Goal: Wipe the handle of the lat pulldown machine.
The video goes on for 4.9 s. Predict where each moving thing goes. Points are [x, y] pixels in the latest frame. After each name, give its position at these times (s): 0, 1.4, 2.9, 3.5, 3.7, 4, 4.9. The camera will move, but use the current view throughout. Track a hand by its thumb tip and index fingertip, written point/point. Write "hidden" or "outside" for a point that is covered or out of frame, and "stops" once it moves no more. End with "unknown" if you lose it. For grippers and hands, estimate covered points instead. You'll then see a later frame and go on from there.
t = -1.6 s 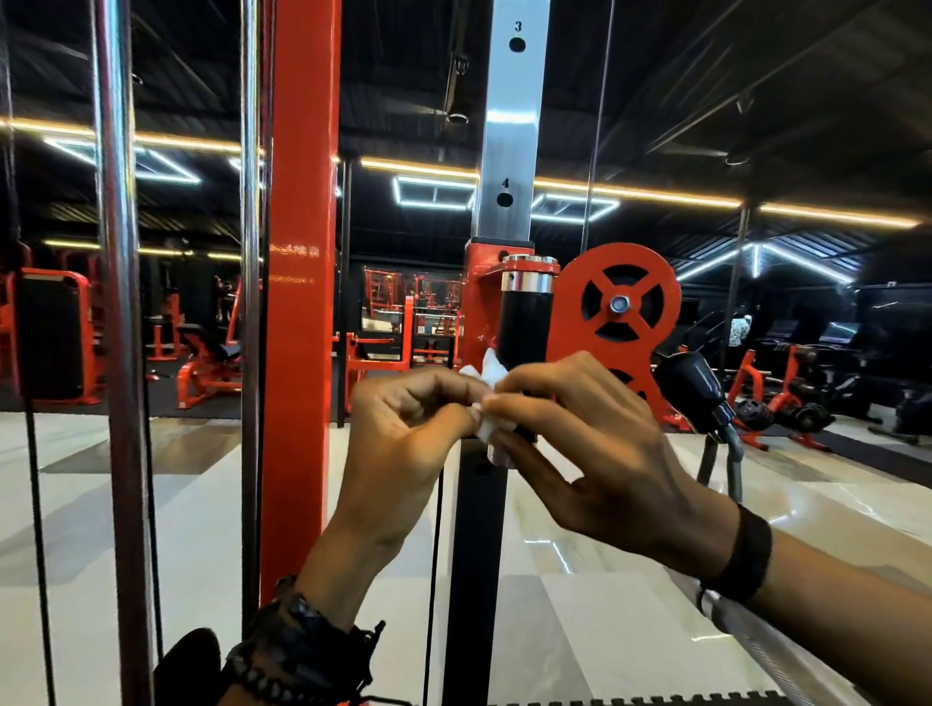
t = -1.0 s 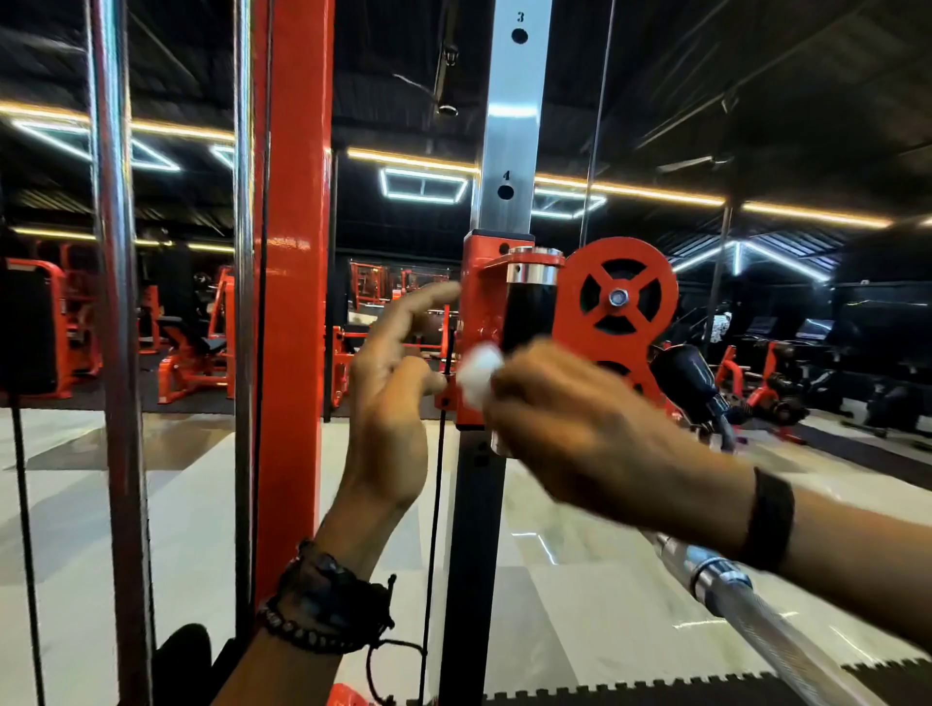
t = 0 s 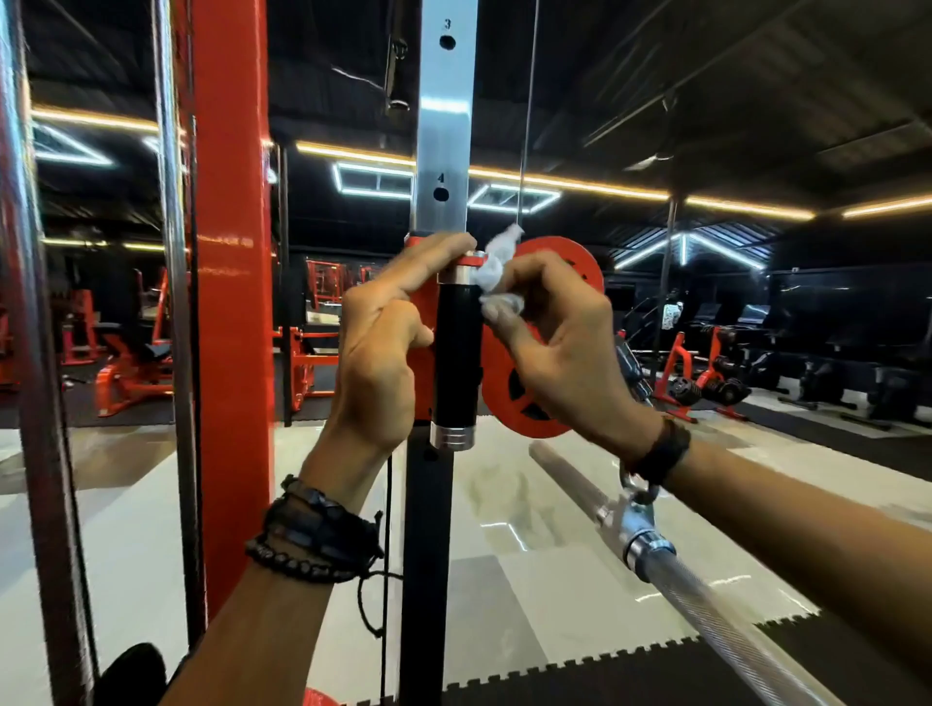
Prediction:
crumpled white wipe: [498, 269] [669, 577] outside [777, 687] [704, 558] outside [763, 616]
straight steel handle bar: [629, 527] [751, 545] [725, 537] [734, 541] [757, 545] [785, 550] [742, 544]
left hand: [426, 322]/[468, 260] [825, 679]/[741, 616] outside outside outside outside outside
right hand: [487, 308]/[498, 301] [673, 581]/[661, 565] outside [762, 654]/[764, 637] [708, 584]/[703, 568] outside [766, 663]/[785, 653]

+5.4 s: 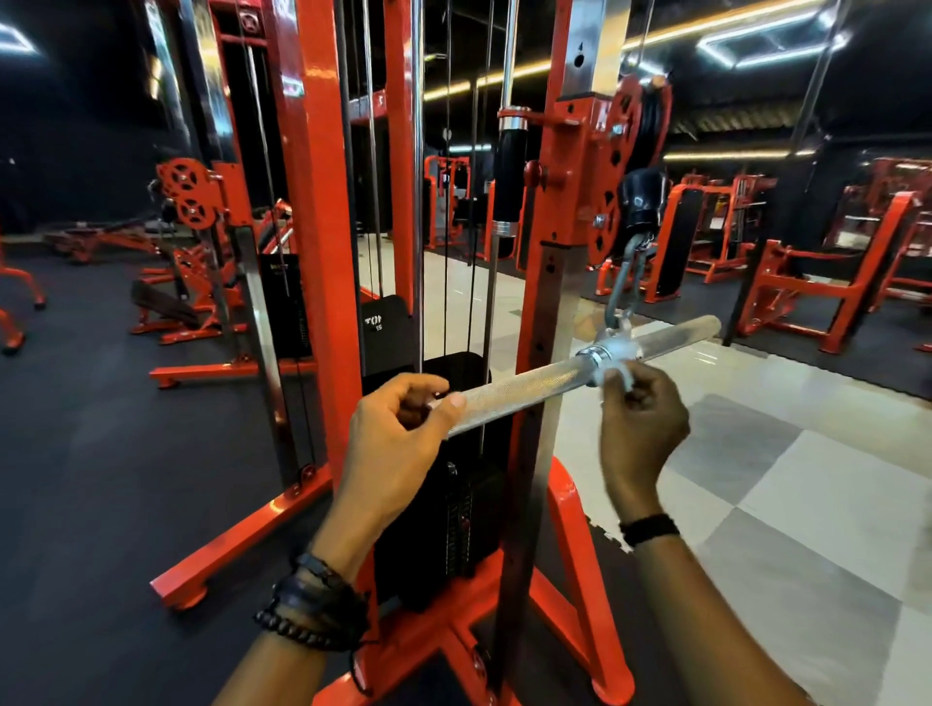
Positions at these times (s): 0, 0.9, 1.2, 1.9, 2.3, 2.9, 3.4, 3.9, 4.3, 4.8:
crumpled white wipe: [615, 358] [676, 377] [693, 347] [706, 329] [659, 348] [658, 346] [669, 337] [688, 325] [683, 322] [668, 327]
straight steel handle bar: [612, 355] [617, 350] [649, 356] [635, 363] [637, 360] [627, 360] [635, 358] [621, 361] stops
left hand: [456, 392]/[452, 390] [471, 383]/[467, 361] [593, 387]/[550, 368] [622, 386]/[598, 364] [622, 384]/[595, 374] [591, 398]/[605, 361] [614, 376]/[585, 380] [581, 400]/[588, 364] [609, 368]/[573, 379] [607, 389]/[575, 364]
right hand: [608, 375]/[616, 366] [689, 378]/[696, 369] [700, 355]/[710, 340] [714, 325]/[711, 318] [674, 354]/[669, 344] [665, 350]/[657, 339] [669, 341]/[664, 336] [686, 327]/[679, 326] [695, 314]/[689, 316] [677, 317]/[672, 316]

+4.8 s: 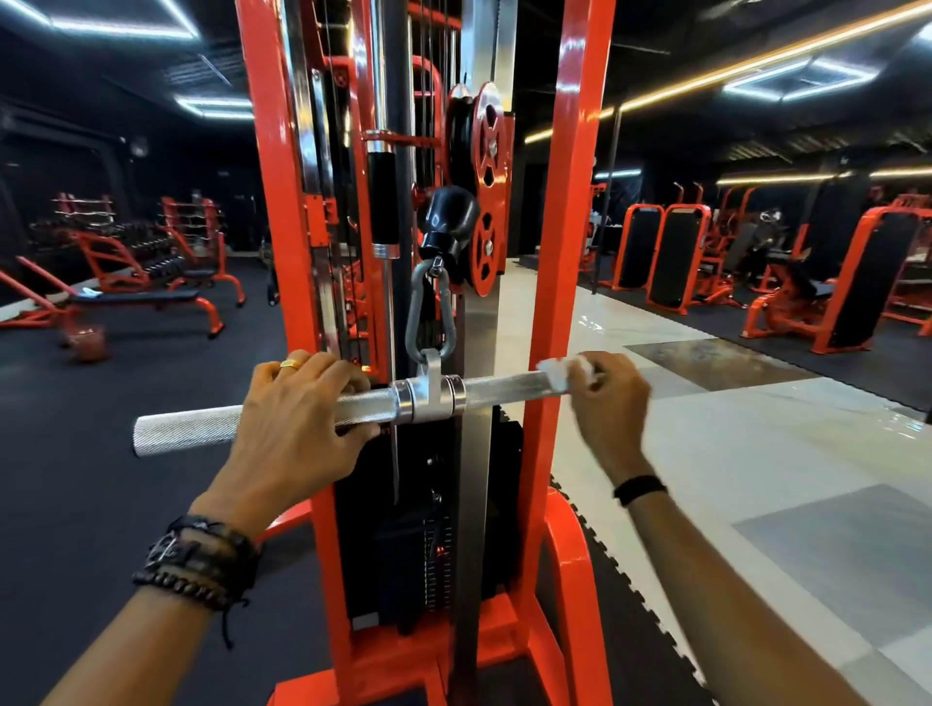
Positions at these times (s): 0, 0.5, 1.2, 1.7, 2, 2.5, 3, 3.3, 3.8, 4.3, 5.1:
crumpled white wipe: [564, 373] [474, 387] [544, 371] [478, 393] [596, 357] [597, 370] [565, 371] [489, 385] [563, 361] [604, 360] [875, 602]
left hand: [379, 428]/[361, 395] [366, 411]/[351, 410] [371, 417]/[347, 385] [358, 430]/[353, 396] [365, 408]/[356, 396] [343, 436]/[351, 395] [331, 395]/[338, 388] [336, 421]/[342, 397] [343, 438]/[359, 390] [328, 432]/[352, 392] [740, 626]/[755, 596]
right hand: [575, 362]/[573, 361] [494, 383]/[492, 370] [555, 370]/[551, 352] [493, 390]/[491, 369] [593, 355]/[590, 347] [587, 362]/[588, 362] [559, 359]/[559, 365] [493, 386]/[489, 376] [568, 354]/[562, 354] [595, 356]/[589, 356] [918, 612]/outside

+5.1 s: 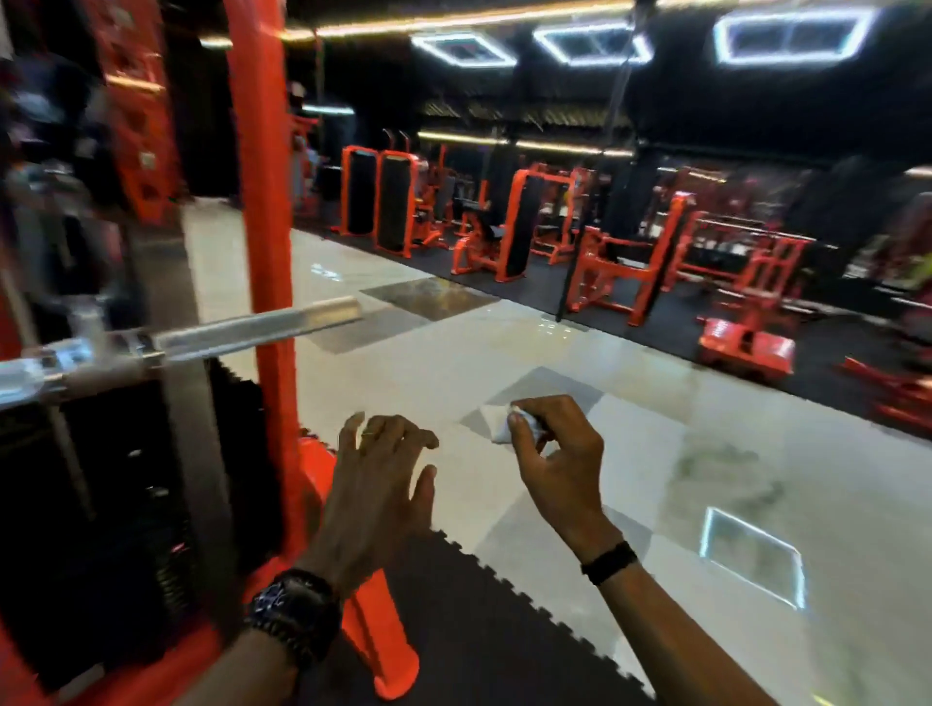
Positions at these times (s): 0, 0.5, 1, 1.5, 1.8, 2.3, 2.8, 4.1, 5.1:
crumpled white wipe: [507, 424] outside hidden hidden hidden hidden hidden hidden hidden
left hand: [439, 472]/[446, 449] outside unknown
right hand: [525, 420]/[532, 412] outside unknown

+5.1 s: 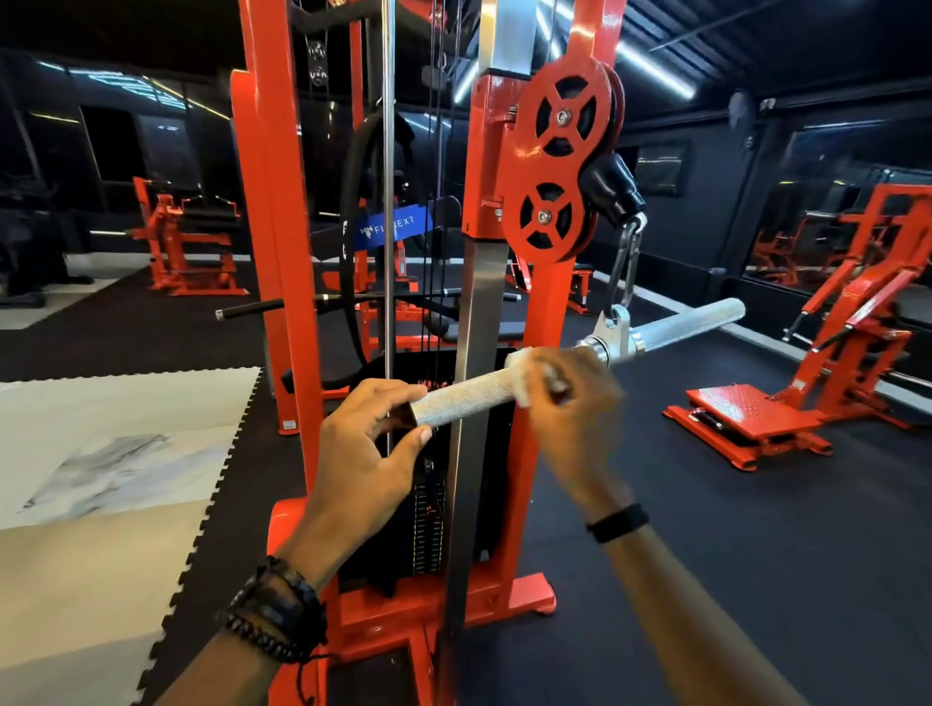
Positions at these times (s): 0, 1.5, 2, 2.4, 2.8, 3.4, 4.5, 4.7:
crumpled white wipe: [523, 374] [511, 376] [435, 393] [600, 345] [693, 363] [630, 341] [708, 321] [648, 332]
straight steel handle bar: [612, 346] [618, 343] [604, 336] [603, 345] [618, 345] [590, 349] [596, 350] [606, 350]
left hand: [428, 430]/[431, 389] [444, 435]/[438, 388] [428, 400]/[441, 390] [429, 421]/[433, 376] [489, 403]/[491, 333] [581, 372]/[560, 362] [576, 374]/[578, 345] [615, 354]/[580, 355]
right hand: [534, 368]/[533, 360] [548, 369]/[541, 363] [443, 400]/[434, 387] [614, 352]/[610, 349] [711, 356]/[713, 349] [637, 342]/[638, 331] [711, 318]/[699, 316] [656, 333]/[646, 330]

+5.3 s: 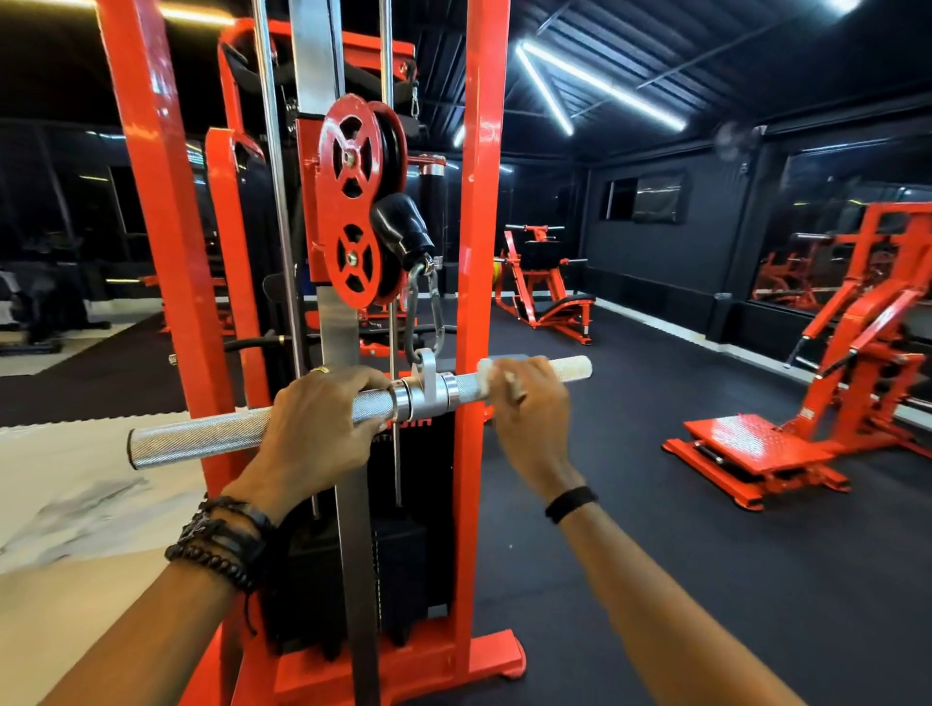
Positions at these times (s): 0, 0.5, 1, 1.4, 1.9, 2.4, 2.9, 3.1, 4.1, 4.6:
crumpled white wipe: [491, 376] [551, 358] [519, 372] [461, 372] [570, 358] [539, 359] [587, 356] [617, 345] [593, 293] [518, 265]
straight steel handle bar: [427, 396] [418, 395] [419, 395] [418, 395] [418, 396] [417, 393] [432, 401] [432, 400] [520, 356] [520, 356]
left hand: [382, 426]/[386, 387] [380, 400]/[356, 417] [373, 429]/[370, 389] [374, 411]/[360, 401] [371, 416]/[363, 392] [367, 420]/[350, 392] [412, 412]/[402, 358] [489, 417]/[482, 372] [597, 300]/[587, 275] [521, 238]/[497, 190]
right hand: [494, 372]/[488, 375] [557, 351]/[553, 356] [533, 364]/[530, 368] [464, 367]/[463, 371] [573, 350]/[571, 356] [550, 350]/[550, 359] [588, 344]/[590, 351] [625, 334]/[624, 340] [595, 287]/[593, 286] [517, 258]/[515, 256]

